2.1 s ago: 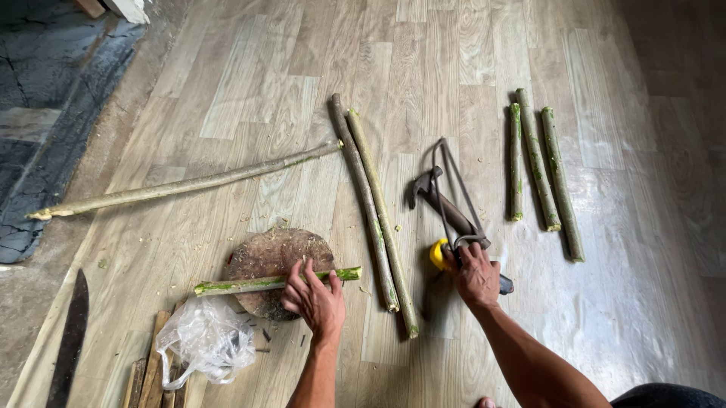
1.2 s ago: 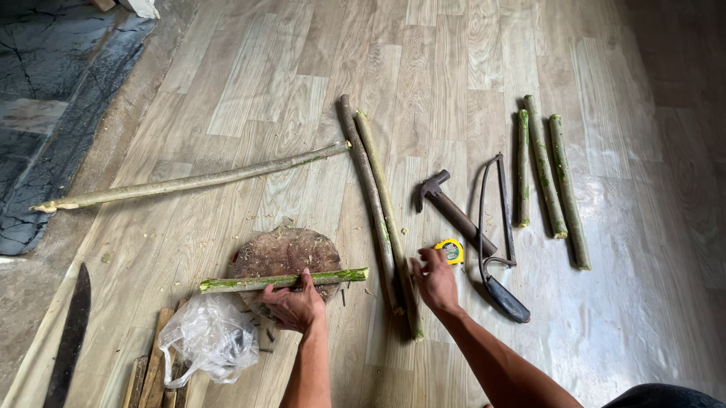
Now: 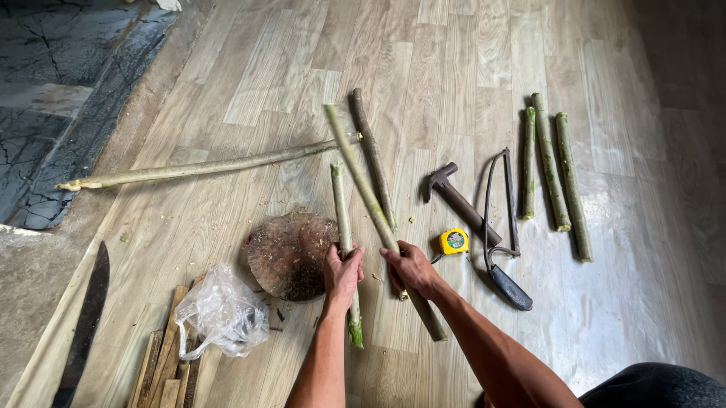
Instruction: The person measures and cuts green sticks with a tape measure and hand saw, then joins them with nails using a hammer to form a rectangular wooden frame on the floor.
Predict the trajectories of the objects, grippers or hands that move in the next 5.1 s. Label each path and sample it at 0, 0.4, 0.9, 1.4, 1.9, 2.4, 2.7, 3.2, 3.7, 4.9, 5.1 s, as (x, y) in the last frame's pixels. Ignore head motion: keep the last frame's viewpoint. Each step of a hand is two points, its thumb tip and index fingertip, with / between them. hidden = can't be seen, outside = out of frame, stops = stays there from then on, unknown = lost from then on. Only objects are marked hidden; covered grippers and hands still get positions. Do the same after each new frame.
short mossy green stick: (346, 255) (332, 253) (317, 264) (320, 269) (341, 265) (356, 256) (368, 268) (374, 275) (399, 256) (439, 234) (441, 234)
long pale green stick: (382, 224) (358, 234) (347, 250) (349, 248) (390, 229) (396, 232) (384, 228) (383, 248) stops
long brown stick: (381, 193) (381, 193) (381, 193) (381, 193) (381, 193) (381, 193) (381, 193) (412, 193) (431, 175) stops
left hand: (362, 247)/(352, 244) (348, 243)/(341, 243) (330, 242)/(323, 249) (330, 246)/(333, 245) (351, 253)/(349, 263) (370, 251)/(362, 271) (376, 263)/(371, 258) (380, 263)/(386, 268) (401, 244)/(411, 250) (385, 252)/(365, 219) (386, 251)/(374, 222)
right hand: (382, 249)/(387, 259) (382, 275)/(390, 281) (399, 258)/(399, 254) (394, 237)/(386, 251) (435, 202)/(424, 212) (422, 195)/(412, 209) (407, 210)/(396, 217) (441, 257)/(437, 236) (432, 247)/(443, 234) (451, 240)/(433, 226) (453, 237)/(433, 224)

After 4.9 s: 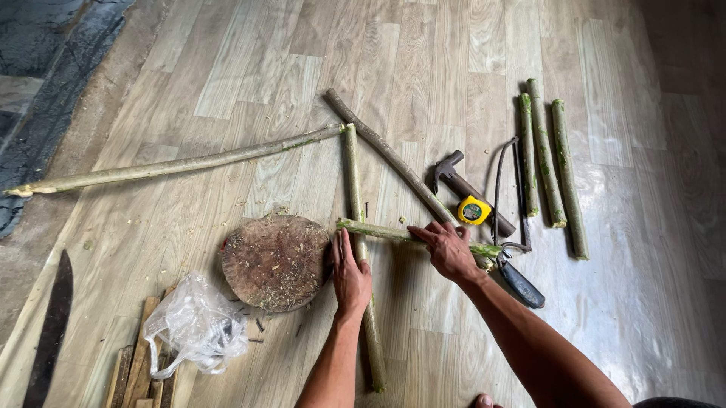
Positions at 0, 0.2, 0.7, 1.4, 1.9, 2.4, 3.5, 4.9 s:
hacksaw with dark handle: (510, 222) (510, 222) (510, 222) (535, 212) (536, 213) (538, 232) stops
short mossy green stick: (419, 238) (421, 238) (420, 232) (417, 228) (408, 232) (416, 227) (413, 225) (409, 227)
long brown stick: (410, 179) (410, 179) (410, 179) (441, 160) (451, 162) stops
claw hammer: (470, 194) (470, 194) (470, 194) (498, 183) (499, 188) stops
yellow tape measure: (474, 211) (474, 211) (474, 211) (500, 200) (497, 204) (503, 209) stops
left hand: (362, 258)/(339, 225) (363, 257)/(349, 227) (359, 256)/(346, 232) (357, 254)/(350, 240) (356, 257)/(342, 239) (357, 244)/(352, 232) (355, 248)/(342, 222) (374, 228)/(372, 229)
right hand: (431, 244)/(412, 229) (433, 240)/(412, 226) (449, 244)/(458, 234) (485, 234)/(494, 233) (478, 244)/(494, 226) (439, 250)/(446, 215) (387, 217)/(385, 214) (460, 180)/(461, 173)

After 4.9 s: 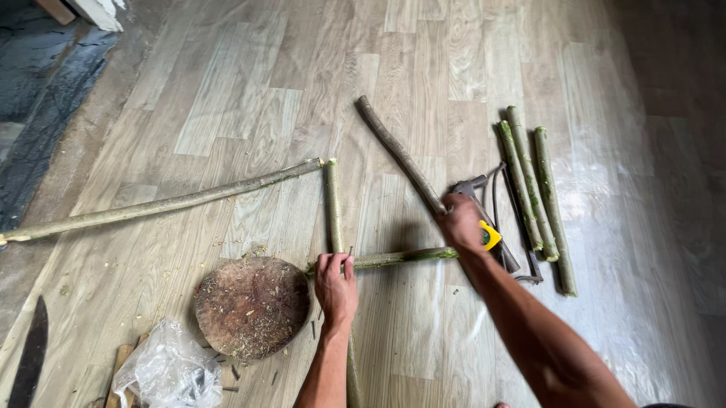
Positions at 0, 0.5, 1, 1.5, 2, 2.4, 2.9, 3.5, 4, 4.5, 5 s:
short mossy green stick: (386, 260) (395, 262) (399, 269) (392, 277) (392, 286) (400, 278) (400, 284) (404, 288) (404, 283) stops
claw hammer: (481, 218) (479, 222) (489, 212) (431, 217) (374, 297) (384, 291) (388, 292) (385, 303) (380, 292) stops
small metal nail: (351, 252) (334, 265) (341, 272) (332, 280) (323, 288) (330, 280) hidden hidden hidden hidden hidden
left hand: (349, 262)/(348, 263) (335, 270)/(332, 269) (341, 279)/(338, 277) (332, 282)/(330, 282) (320, 296)/(320, 293) (330, 289)/(331, 287) (328, 286)/(328, 282) (336, 296)/(335, 292) (331, 295)/(330, 288) stops
right hand: (437, 211)/(438, 203) (477, 221)/(486, 215) (481, 206)/(486, 206) (413, 201)/(415, 204) (356, 294)/(365, 289) (364, 291)/(378, 285) (368, 289)/(378, 285) (366, 303)/(373, 292) (360, 289)/(371, 287) (355, 284)/(371, 287) (356, 284)/(371, 286)

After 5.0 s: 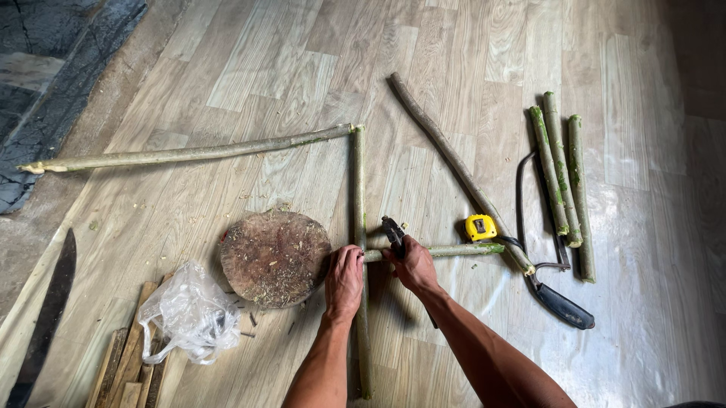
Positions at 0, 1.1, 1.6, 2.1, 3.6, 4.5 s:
claw hammer: (406, 257) (405, 260) (406, 263) (408, 258) (402, 272) (406, 261)
right hand: (384, 250)/(399, 254) (386, 250)/(387, 237) (384, 253)/(390, 251) (387, 248)/(392, 246) (381, 260)/(387, 253) (380, 251)/(381, 239)

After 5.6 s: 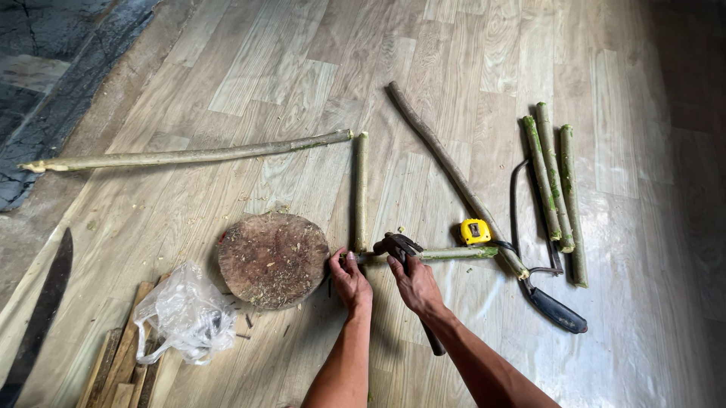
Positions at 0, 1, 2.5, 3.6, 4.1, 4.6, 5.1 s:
claw hammer: (411, 277) (414, 273) (418, 261) (417, 254) stops
right hand: (391, 257)/(402, 270) (395, 254)/(406, 263) (397, 247)/(398, 240) (395, 240)/(398, 232) (396, 250)/(398, 243) (395, 249)/(396, 242) (397, 238)/(398, 219)

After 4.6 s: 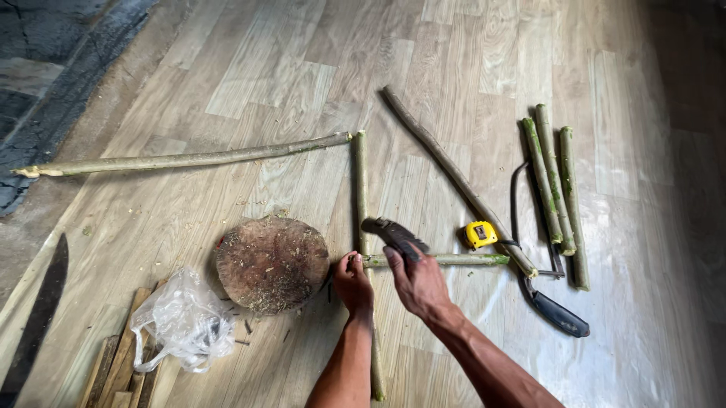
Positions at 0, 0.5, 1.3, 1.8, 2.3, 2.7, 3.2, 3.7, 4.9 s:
claw hammer: (410, 261) (413, 257) (409, 274) (405, 278) (402, 275) (411, 253) (411, 253) (407, 265) (403, 286)
left hand: (356, 253)/(354, 250) (353, 255)/(353, 252) (357, 258)/(355, 251) (371, 263)/(366, 256) (362, 256)/(362, 249) (362, 255)/(365, 251) (363, 257)/(364, 253) (366, 257)/(367, 253) (353, 255)/(350, 260)
right hand: (393, 252)/(395, 244) (396, 240)/(396, 221) (390, 255)/(399, 263) (386, 271)/(390, 256) (381, 263)/(391, 257) (395, 242)/(396, 239) (390, 247)/(391, 242) (391, 252)/(392, 252) (389, 274)/(393, 265)

